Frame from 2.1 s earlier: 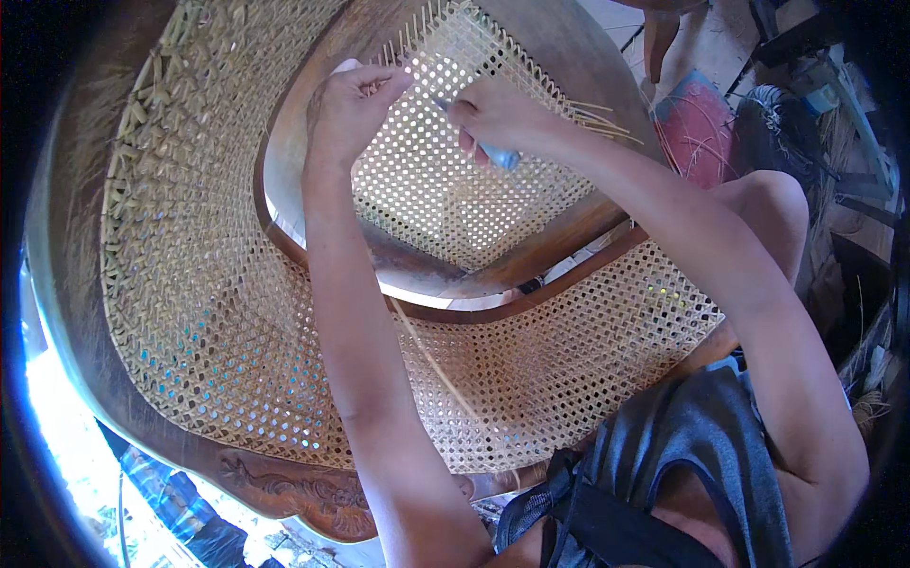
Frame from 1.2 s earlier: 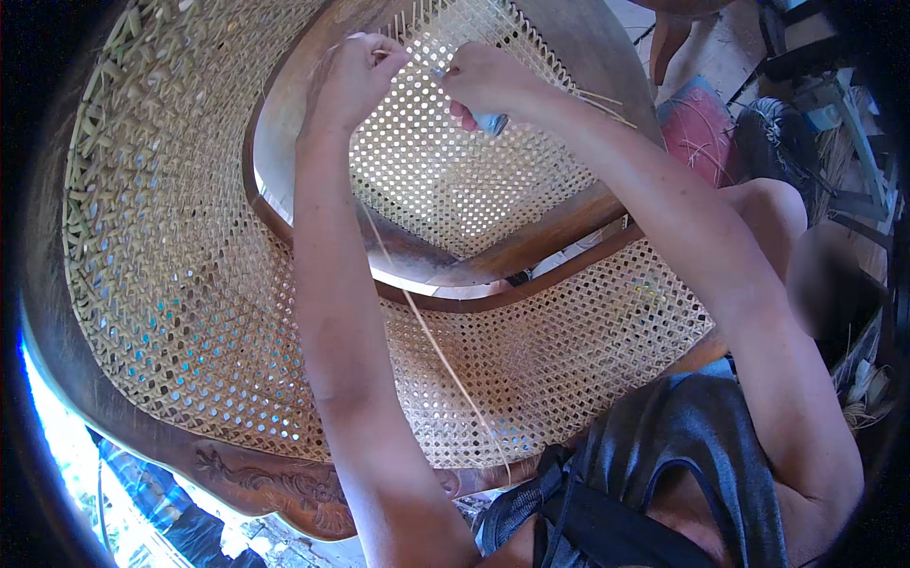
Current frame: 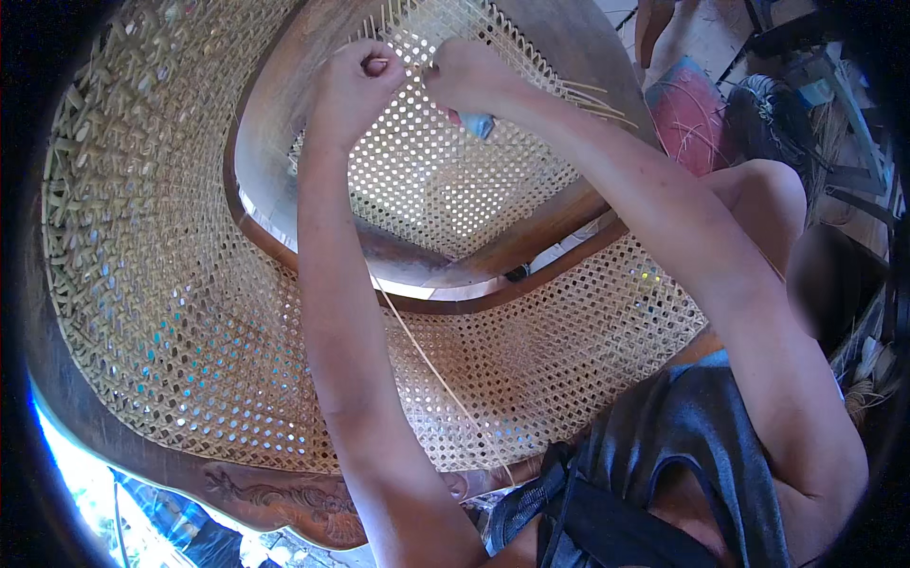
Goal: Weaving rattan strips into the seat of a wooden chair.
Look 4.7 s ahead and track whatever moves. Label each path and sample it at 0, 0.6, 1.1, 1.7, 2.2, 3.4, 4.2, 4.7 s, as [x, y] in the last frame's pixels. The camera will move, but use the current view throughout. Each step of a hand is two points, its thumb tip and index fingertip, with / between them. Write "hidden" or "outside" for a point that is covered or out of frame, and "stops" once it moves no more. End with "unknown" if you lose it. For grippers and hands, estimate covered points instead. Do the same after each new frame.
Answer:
metal weaving tool with light blue handle: [472, 119] [561, 129] [517, 121] [494, 121] [574, 138] [564, 128] [509, 123] [564, 121]
long rattan strip: [397, 315] [406, 317] [399, 325] [407, 321] [407, 342] [425, 337] [423, 332] [433, 322]
left hand: [394, 67]/[390, 65] [406, 72]/[406, 63] [430, 60]/[418, 61] [423, 66]/[418, 60] [388, 74]/[384, 63] [426, 58]/[416, 48] [434, 68]/[426, 62] [481, 56]/[475, 51]
right hand: [432, 88]/[448, 107] [491, 78]/[514, 103] [461, 75]/[486, 95] [446, 87]/[459, 99] [515, 74]/[532, 92] [509, 90]/[528, 114] [457, 78]/[479, 107] [505, 61]/[523, 85]

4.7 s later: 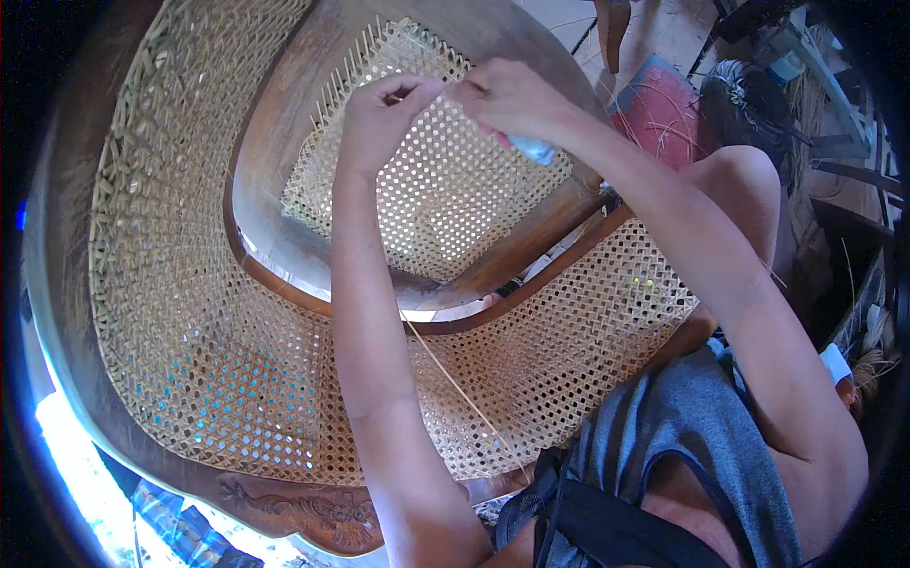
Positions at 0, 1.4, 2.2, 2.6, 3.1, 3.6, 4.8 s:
metal weaving tool with light blue handle: [523, 142] [484, 155] [508, 154] [490, 157] [579, 161] [464, 114] [505, 150]
long rattan strip: [421, 341] [415, 353] [422, 357] [423, 358] [426, 372] [436, 378] [433, 366]
left hand: [438, 92]/[435, 87] [419, 107]/[415, 103] [431, 97]/[420, 101] [428, 101]/[420, 98] [406, 104]/[400, 89] [400, 115]/[400, 102] [452, 91]/[429, 91]
right hand: [461, 94]/[482, 114] [442, 123]/[452, 139] [467, 115]/[486, 129] [454, 118]/[469, 122] [505, 106]/[526, 108] [451, 117]/[446, 101] [468, 112]/[481, 131]

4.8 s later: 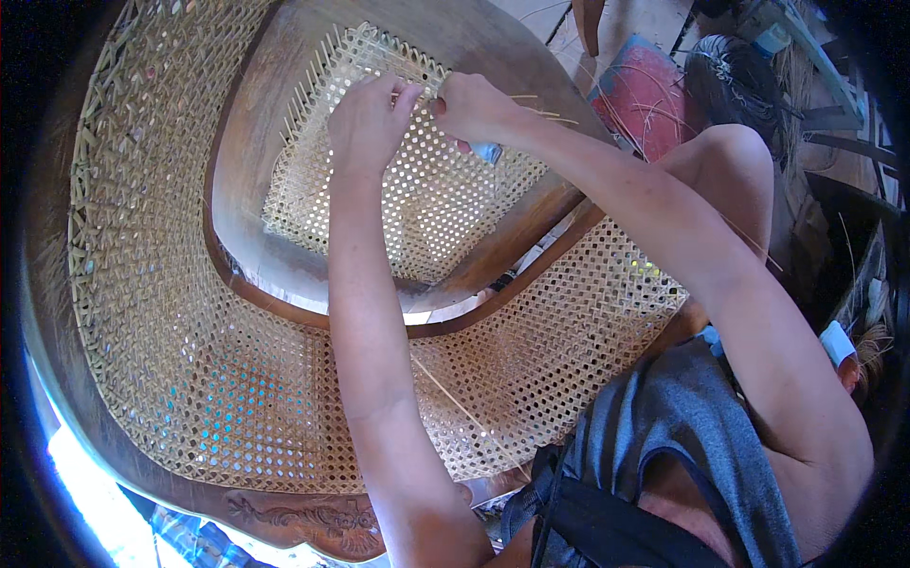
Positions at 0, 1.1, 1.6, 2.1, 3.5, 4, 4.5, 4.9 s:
metal weaving tool with light blue handle: [481, 146] [585, 145] [494, 147] [508, 145] [515, 144] [592, 163] [506, 160] [520, 171]
long rattan strip: [425, 371] [342, 279] [321, 277] [322, 275] [323, 279] [342, 282] [324, 279] [313, 274]
left hand: [420, 91]/[399, 93] [469, 92]/[462, 87] [414, 102]/[408, 102] [430, 105]/[428, 99] [443, 97]/[440, 89] [495, 97]/[496, 96] [450, 93]/[447, 97] [452, 95]/[448, 96]
right hand: [439, 111]/[454, 129] [517, 90]/[536, 113] [455, 115]/[463, 123] [453, 107]/[468, 122] [464, 107]/[480, 126] [518, 95]/[535, 106] [472, 122]/[481, 127] [484, 126]/[488, 132]

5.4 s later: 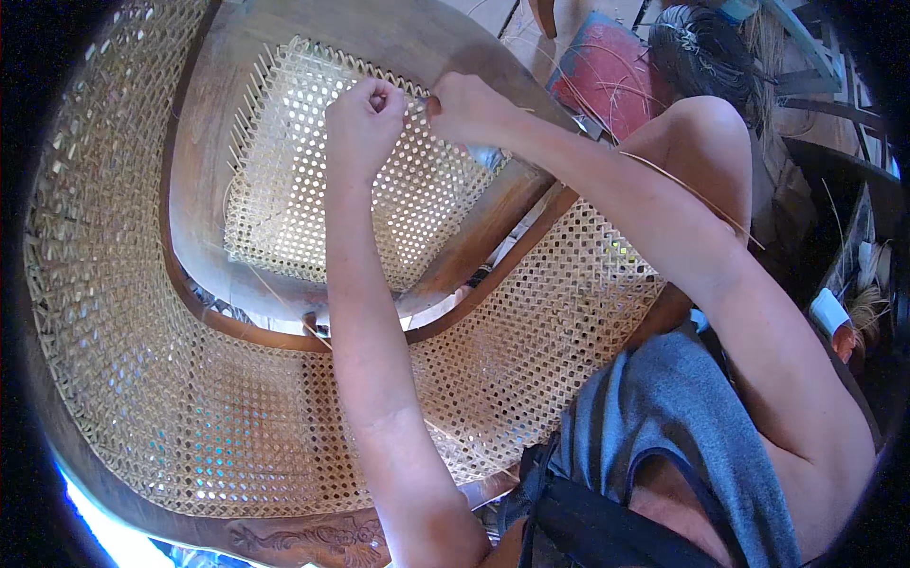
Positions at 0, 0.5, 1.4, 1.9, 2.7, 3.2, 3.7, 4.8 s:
metal weaving tool with light blue handle: [481, 151] [483, 146] [478, 149] [554, 148] [248, 180] [220, 175] [216, 175] [243, 157]
yellow-handled cutters: [721, 307] [721, 307] [721, 307] [721, 307] [588, 230] [453, 174] [297, 202] hidden
long rattan strip: [282, 300] [285, 303] [291, 308] [302, 315] [300, 328] [258, 279] [224, 234] [246, 266]
left hand: [394, 94]/[394, 97] [399, 91]/[397, 96] [409, 103]/[403, 99] [404, 109]/[393, 94] [256, 187]/[250, 189] [229, 174]/[226, 180] [232, 172]/[237, 177] [244, 147]/[231, 147]
right hand: [437, 116]/[447, 124] [436, 109]/[443, 121] [421, 102]/[442, 125] [477, 87]/[506, 100] [713, 308]/[702, 284] [391, 187]/[396, 179] [251, 204]/[258, 204] [460, 204]/[454, 192]

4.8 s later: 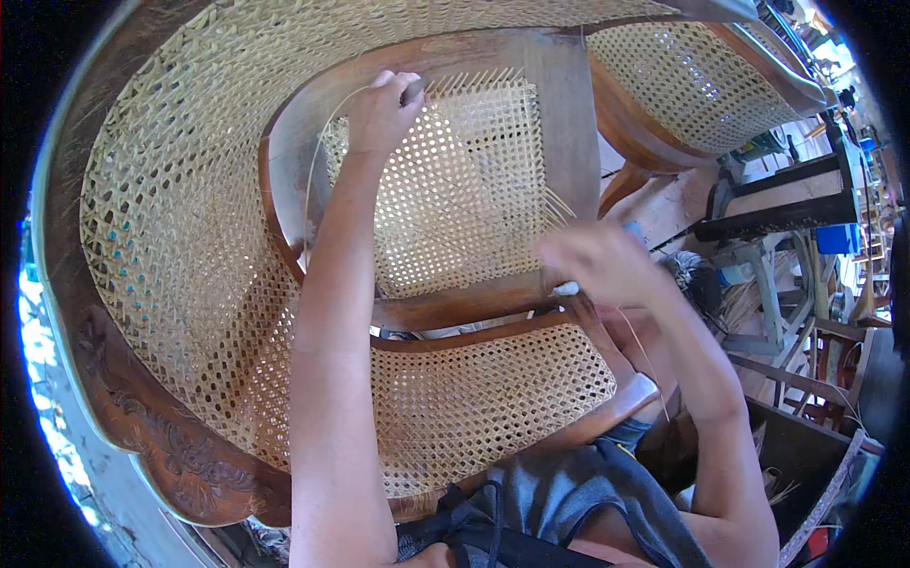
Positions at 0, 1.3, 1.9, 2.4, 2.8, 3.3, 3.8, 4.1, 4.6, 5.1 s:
metal weaving tool with light blue handle: [409, 94] [399, 117] [398, 117] [396, 112] [388, 105] [400, 107] [387, 106] [376, 85] [375, 78] [477, 170]
long rattan strip: [314, 153] [314, 211] [315, 215] [312, 210] [316, 187] [338, 133] [324, 188] [337, 130] [327, 131] [321, 299]
left hand: [422, 90]/[411, 79] [406, 114]/[397, 104] [406, 114]/[398, 104] [403, 111]/[395, 102] [414, 92]/[398, 102] [411, 100]/[406, 100] [406, 105]/[405, 105] [401, 99]/[398, 95] [399, 95]/[391, 99] [475, 182]/[470, 165]
right hand: [552, 259]/[543, 252] [424, 104]/[419, 92] [424, 102]/[420, 95] [435, 110]/[419, 98] [452, 98]/[441, 92] [439, 102]/[430, 89] [430, 115]/[417, 101] [440, 101]/[431, 83] [438, 101]/[433, 84] [487, 144]/[480, 152]

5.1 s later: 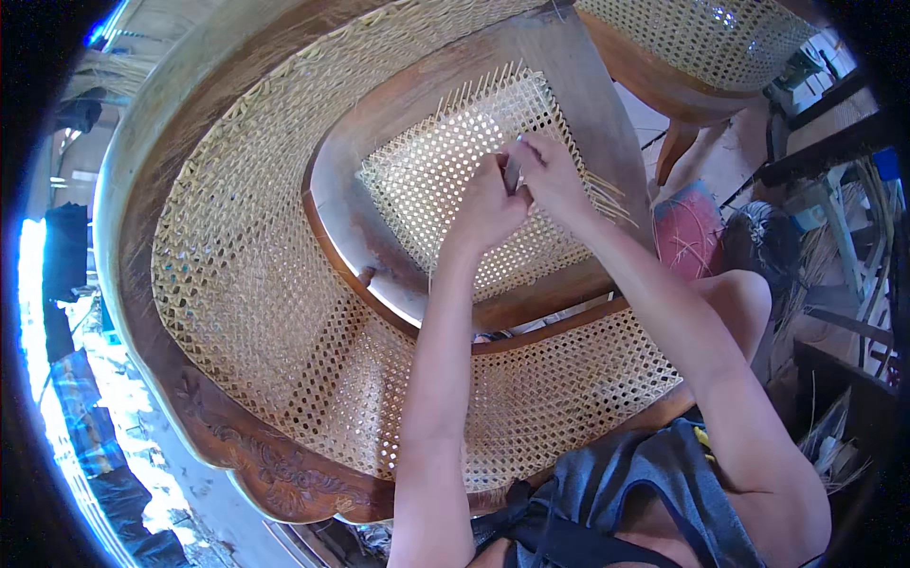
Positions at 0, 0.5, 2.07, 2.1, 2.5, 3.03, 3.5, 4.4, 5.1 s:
metal weaving tool with light blue handle: [512, 170] [494, 178] [485, 163] [484, 162] [488, 158] [485, 159] [611, 216] [488, 170] [500, 165]
long rattan strip: [388, 322] [439, 503] [386, 85] [385, 84] [379, 87] [444, 120] [420, 503] [432, 97] [447, 111]
left hand: [514, 182]/[506, 166] [426, 112]/[426, 109] [429, 111]/[422, 106] [431, 109]/[424, 102] [426, 96]/[427, 92] [441, 109]/[432, 107] [427, 112]/[422, 92] [442, 103]/[436, 100] [452, 120]/[451, 114]
right hand: [512, 143]/[510, 152] [468, 141]/[474, 157] [451, 128]/[459, 151] [451, 128]/[458, 151] [461, 137]/[461, 155] [452, 123]/[455, 144] [575, 154]/[585, 179] [469, 141]/[476, 159] [460, 127]/[473, 150]

